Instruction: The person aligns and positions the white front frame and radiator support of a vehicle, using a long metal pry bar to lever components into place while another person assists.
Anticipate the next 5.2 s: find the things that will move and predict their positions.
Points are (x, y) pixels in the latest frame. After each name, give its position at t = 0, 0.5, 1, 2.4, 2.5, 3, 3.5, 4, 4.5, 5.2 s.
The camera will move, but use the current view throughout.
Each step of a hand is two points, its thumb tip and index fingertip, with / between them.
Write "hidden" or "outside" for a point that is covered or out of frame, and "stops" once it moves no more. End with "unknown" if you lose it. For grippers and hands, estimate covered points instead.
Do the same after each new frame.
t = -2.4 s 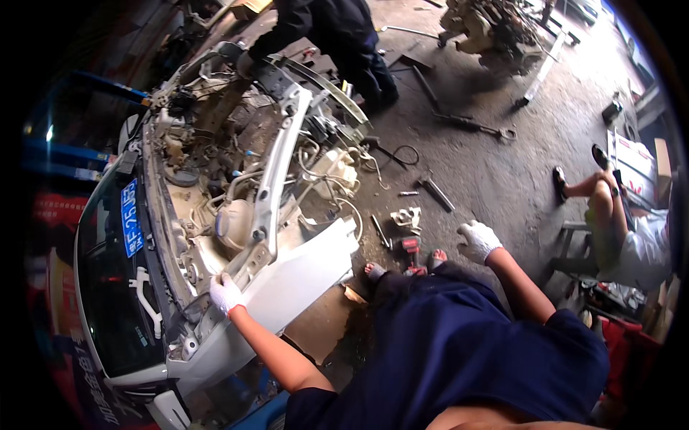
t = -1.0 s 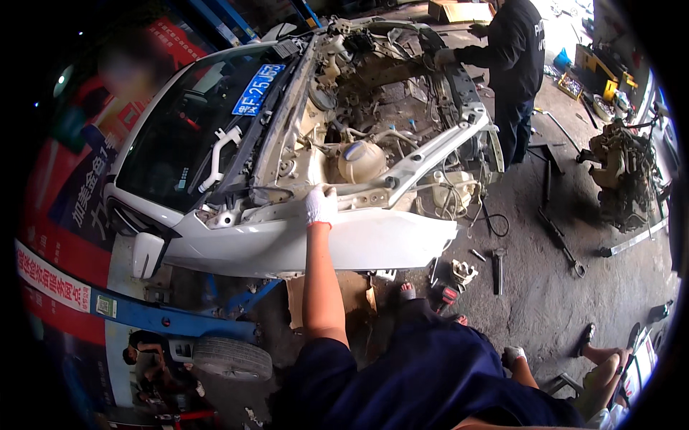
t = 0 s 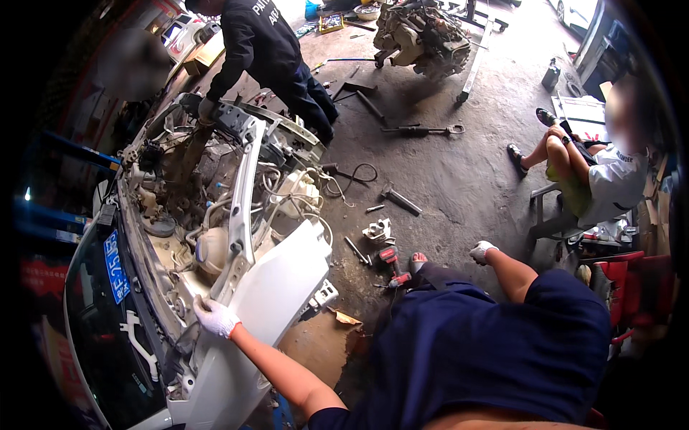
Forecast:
left hand: (202, 301)/(196, 298) (397, 371)/(398, 371) (420, 395)/(422, 399) (370, 410)/(370, 410) (376, 429)/(377, 428) (285, 410)/(284, 409) (192, 368)/(189, 367) (197, 371)/(193, 372) (196, 371)/(188, 370) (197, 377)/(188, 374)
right hand: (472, 255)/(474, 259) (520, 277)/(522, 280) (462, 274)/(465, 270) (514, 335)/(519, 335) (505, 323)/(508, 324) (312, 257)/(309, 245) (306, 211)/(314, 208) (309, 206)/(315, 205) (320, 196)/(322, 196) (325, 189)/(329, 193)

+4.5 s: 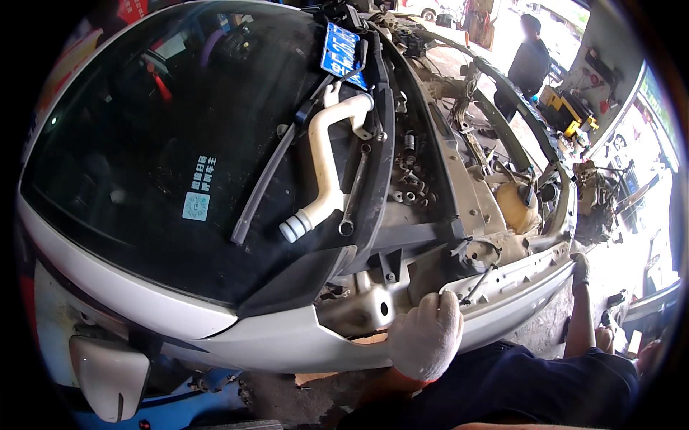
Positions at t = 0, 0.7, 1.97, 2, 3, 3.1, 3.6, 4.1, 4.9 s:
left hand: (449, 305)/(447, 296) (464, 319)/(460, 304) (405, 296)/(404, 291) (402, 293)/(400, 288) (318, 250)/(306, 242) (315, 251)/(302, 244) (309, 249)/(302, 243) (322, 255)/(315, 250) (328, 255)/(320, 251)
right hand: (577, 256)/(571, 256) (586, 257)/(581, 260) (571, 258)/(566, 263) (571, 258)/(566, 264) (559, 263)/(558, 263) (557, 264)/(554, 263) (562, 265)/(562, 263) (561, 262)/(558, 261) (560, 263)/(557, 261)

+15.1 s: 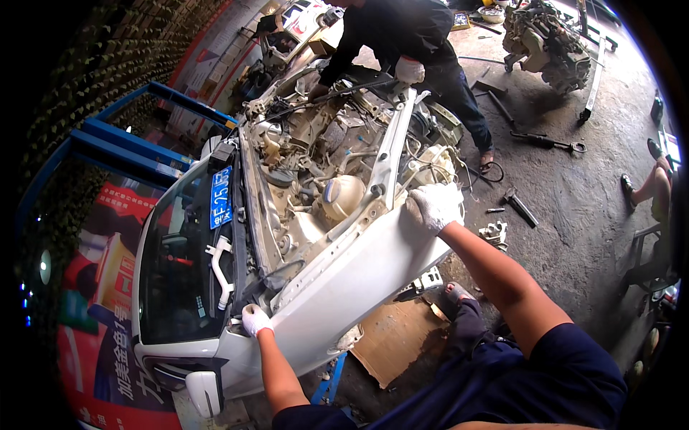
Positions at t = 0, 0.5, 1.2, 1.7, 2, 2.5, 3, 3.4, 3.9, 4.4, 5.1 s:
right hand: (415, 203)/(415, 198) (414, 203)/(418, 198) (422, 199)/(423, 192) (425, 200)/(435, 200) (429, 200)/(437, 199) unknown

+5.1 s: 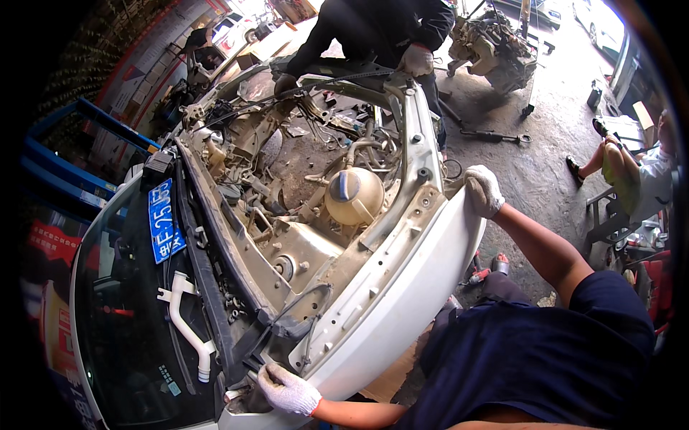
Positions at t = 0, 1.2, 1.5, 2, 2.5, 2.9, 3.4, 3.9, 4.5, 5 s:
left hand: (269, 366)/(266, 367) (261, 359)/(253, 362) (260, 357)/(251, 360) (259, 355)/(247, 361) (263, 358)/(251, 364) (267, 368)/(258, 362) (261, 367)/(257, 366) (259, 371)/(253, 373) (253, 365)/(250, 371) (260, 370)/(256, 371)
right hand: (466, 185)/(470, 185) (469, 186)/(472, 186) (470, 186)/(472, 187) (469, 186)/(472, 187) (463, 189)/(466, 186) (459, 193)/(460, 192) (456, 198)/(462, 196) (457, 203)/(458, 200) (456, 201)/(460, 197) (457, 198)/(461, 194)

